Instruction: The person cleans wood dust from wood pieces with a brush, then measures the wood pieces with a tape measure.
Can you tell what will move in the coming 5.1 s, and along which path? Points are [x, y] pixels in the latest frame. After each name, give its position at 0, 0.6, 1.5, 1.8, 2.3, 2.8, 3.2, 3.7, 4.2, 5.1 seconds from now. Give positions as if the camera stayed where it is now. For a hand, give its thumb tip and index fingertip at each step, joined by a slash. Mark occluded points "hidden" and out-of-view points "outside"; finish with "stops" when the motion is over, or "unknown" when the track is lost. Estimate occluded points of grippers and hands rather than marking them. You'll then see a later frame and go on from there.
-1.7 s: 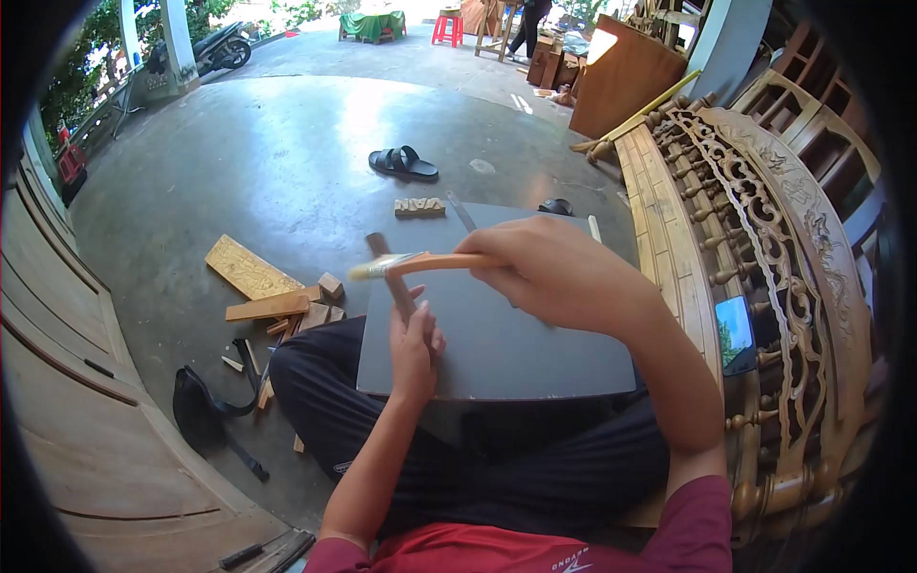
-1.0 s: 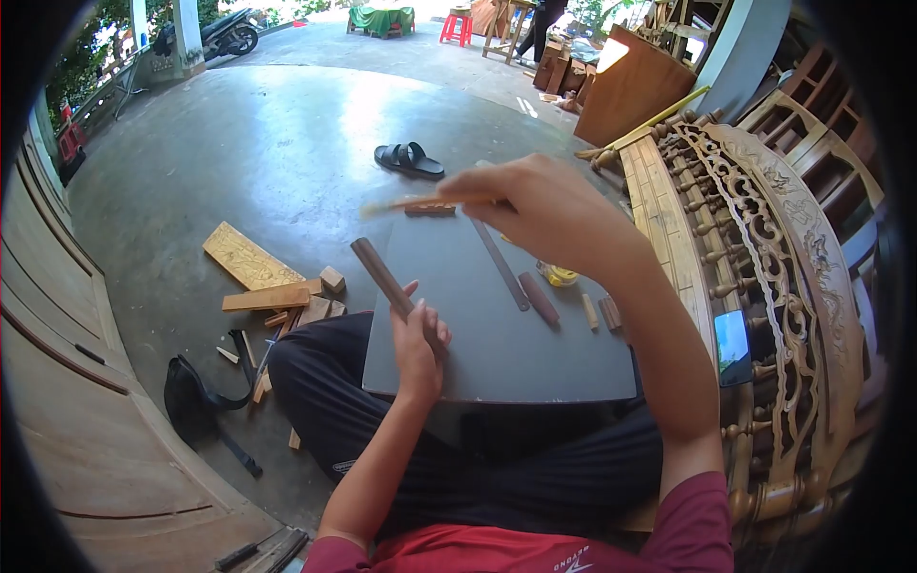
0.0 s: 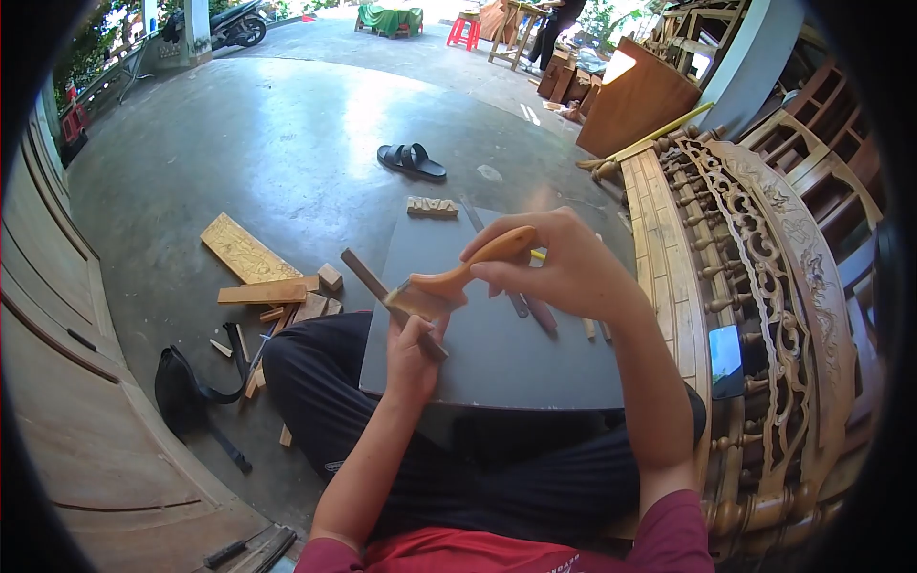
orange-handled paintbrush: [456, 279] [457, 277] [450, 208] [435, 263] [461, 187] [442, 265] [446, 296] [466, 227] [506, 186] [451, 303]
long dark grooved wood strip: [394, 304] [390, 306] [415, 300] [416, 292] [421, 293] [435, 290] [444, 278] [434, 277] [445, 279] [434, 279]
left hand: [429, 322]/[413, 282] [421, 325]/[415, 279] [440, 316]/[440, 293] [441, 317]/[443, 299] [455, 316]/[448, 300] [455, 318]/[444, 291] [463, 319]/[436, 288] [451, 313]/[447, 291] [461, 317]/[456, 300] [454, 322]/[442, 307]
right hand: [481, 270]/[471, 258] [474, 259]/[472, 253] [457, 225]/[449, 210] [453, 257]/[441, 243] [475, 204]/[463, 191] [472, 258]/[463, 245] [479, 264]/[467, 257] [501, 243]/[483, 231] [517, 219]/[506, 204] [481, 308]/[466, 292]

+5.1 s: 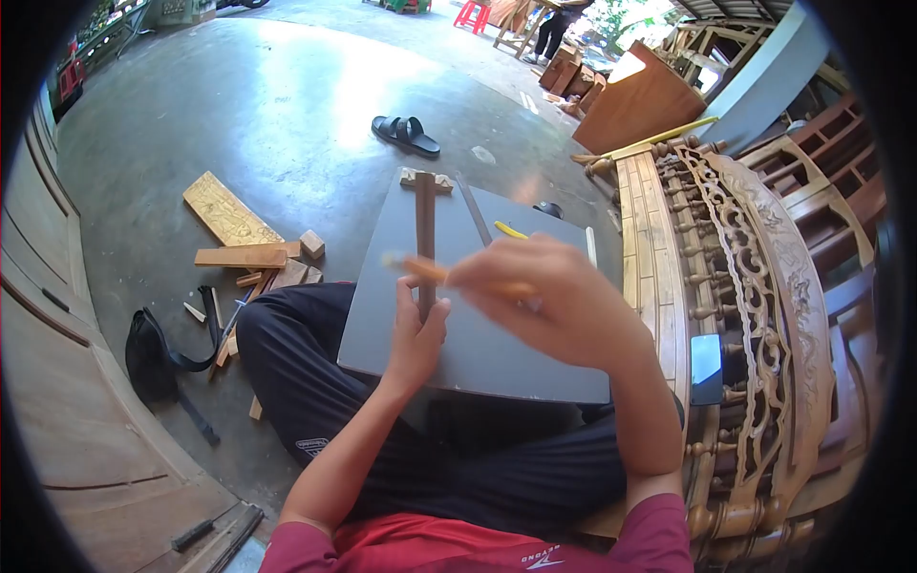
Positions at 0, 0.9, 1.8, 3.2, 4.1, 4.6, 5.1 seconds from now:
orange-handled paintbrush: [453, 278] [469, 242] [558, 247] [545, 262] [529, 263] [554, 248] [545, 279]
long dark grooved wood strip: [426, 254] [426, 254] [483, 267] [438, 329] [447, 321] [447, 324] [441, 311]
left hand: [443, 301]/[431, 284] [444, 298]/[441, 291] [460, 290]/[445, 273] [456, 320]/[448, 302] [470, 346]/[464, 324] [466, 351]/[462, 320] [450, 343]/[451, 314]
right hand: [485, 287]/[470, 268] [494, 261]/[488, 246] [578, 282]/[570, 261] [568, 272]/[554, 258] [554, 282]/[543, 270] [566, 268]/[563, 251] [563, 289]/[560, 273]

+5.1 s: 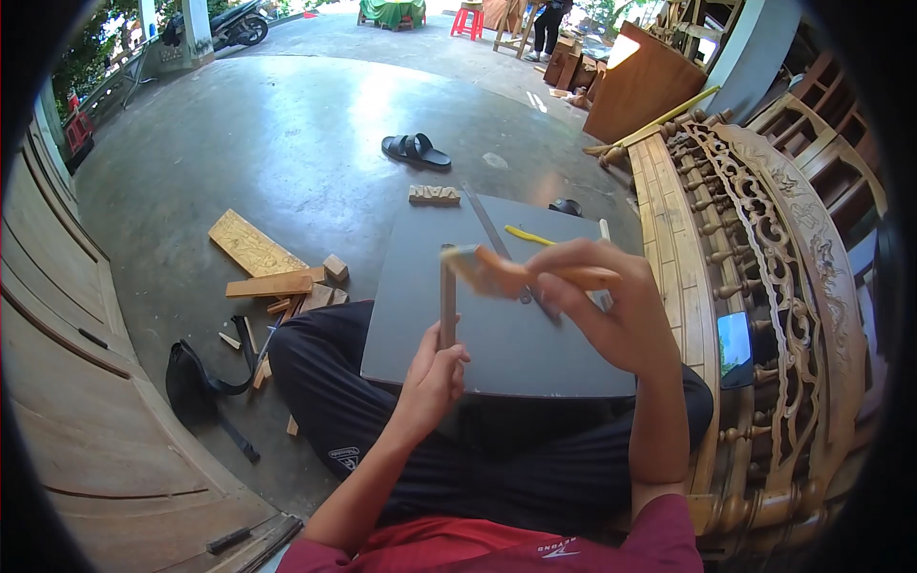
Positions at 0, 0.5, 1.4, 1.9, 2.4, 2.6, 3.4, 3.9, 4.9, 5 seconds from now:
orange-handled paintbrush: [524, 276] [516, 296] [512, 272] [550, 221] [522, 292] [511, 266] [524, 318] [515, 331] [536, 328] [526, 344]
long dark grooved wood strip: [449, 318] [453, 321] [454, 312] [452, 308] [440, 291] [432, 295] [420, 292] [418, 287] [414, 298] [411, 294]
left hand: [458, 347]/[460, 320] [440, 331]/[461, 316] [448, 338]/[455, 315] [446, 333]/[452, 309] [445, 325]/[441, 296] [437, 320]/[433, 294] [426, 312]/[423, 290] stops
right hand: [543, 284]/[539, 269] [542, 295]/[534, 281] [541, 278]/[532, 264] [570, 239]/[565, 225] [561, 261]/[546, 259] [562, 257]/[545, 256] [559, 282]/[543, 290] [560, 306]/[545, 310] [567, 330]/[552, 326] [564, 333]/[551, 329]

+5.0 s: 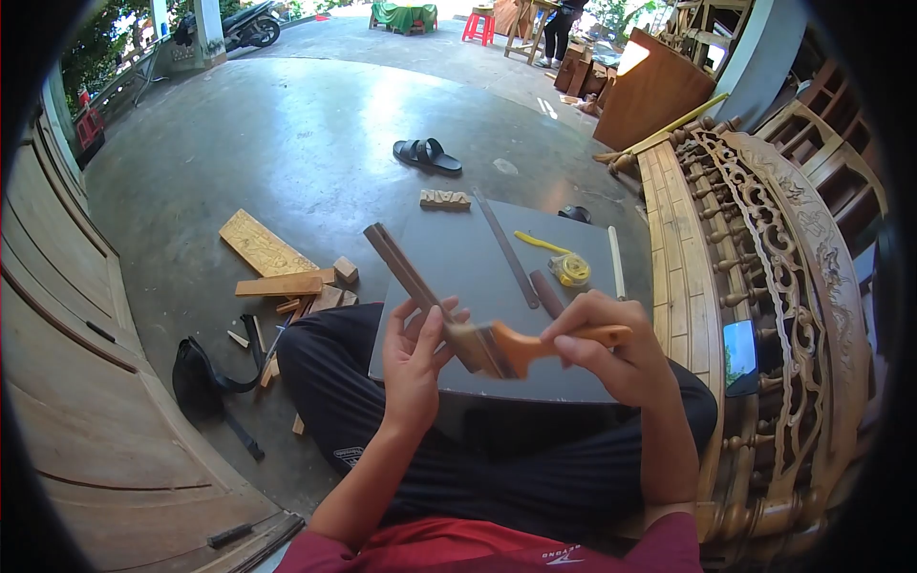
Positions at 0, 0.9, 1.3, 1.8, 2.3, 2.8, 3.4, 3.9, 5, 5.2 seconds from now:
orange-handled paintbrush: [533, 347] [552, 346] [538, 316] [513, 292] [496, 330] [490, 319] [504, 293] [503, 237] [620, 264] [616, 276]
long dark grooved wood strip: [421, 297] [424, 300] [445, 295] [416, 300] [418, 296] [404, 297] [425, 309] [426, 312] [452, 321] [468, 320]
left hand: [431, 312]/[427, 296] [434, 315]/[429, 298] [446, 323]/[449, 298] [410, 315]/[420, 300] [413, 318]/[423, 301] [395, 311]/[407, 297] [417, 324]/[428, 307] [419, 324]/[430, 312] [463, 332]/[449, 316] [480, 337]/[461, 316]
right hand: [571, 336]/[558, 332] [580, 325]/[564, 322] [577, 303]/[556, 294] [545, 299]/[526, 289] [531, 319]/[510, 316] [527, 325]/[505, 322] [535, 281]/[517, 280] [525, 271]/[513, 259] [622, 287]/[619, 274] [614, 288]/[615, 277]

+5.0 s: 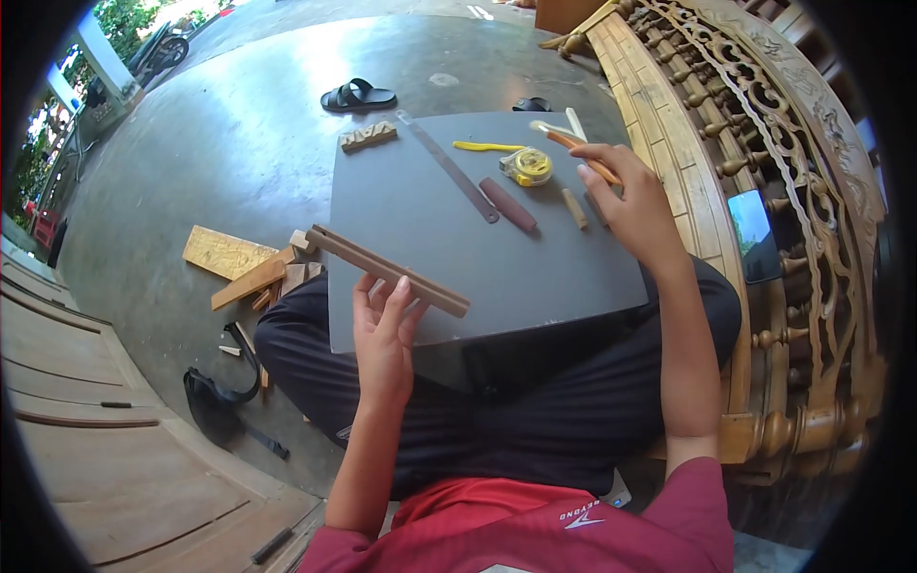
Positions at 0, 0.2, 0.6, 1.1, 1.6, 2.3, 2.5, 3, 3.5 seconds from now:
orange-handled paintbrush: [576, 146] [579, 161] [570, 169] [562, 165] stops
long dark grooved wood strip: [388, 271] [406, 264] [416, 268] [431, 267] [422, 267] [438, 231] [439, 228] [440, 222] [442, 259]
left hand: [400, 281]/[387, 264] [419, 281]/[401, 260] [426, 287]/[416, 266] [437, 286]/[432, 265] [423, 287]/[430, 276] [463, 267]/[443, 224] [465, 253]/[443, 212] [466, 245]/[445, 203] [451, 232]/[438, 220]
right hand: [584, 174]/[577, 159] [579, 177]/[578, 163] [571, 192]/[570, 177] [565, 196]/[564, 168] [552, 207]/[549, 183] [581, 199]/[579, 185] [584, 200]/[583, 188] [609, 185]/[608, 173] [523, 224]/[520, 205]

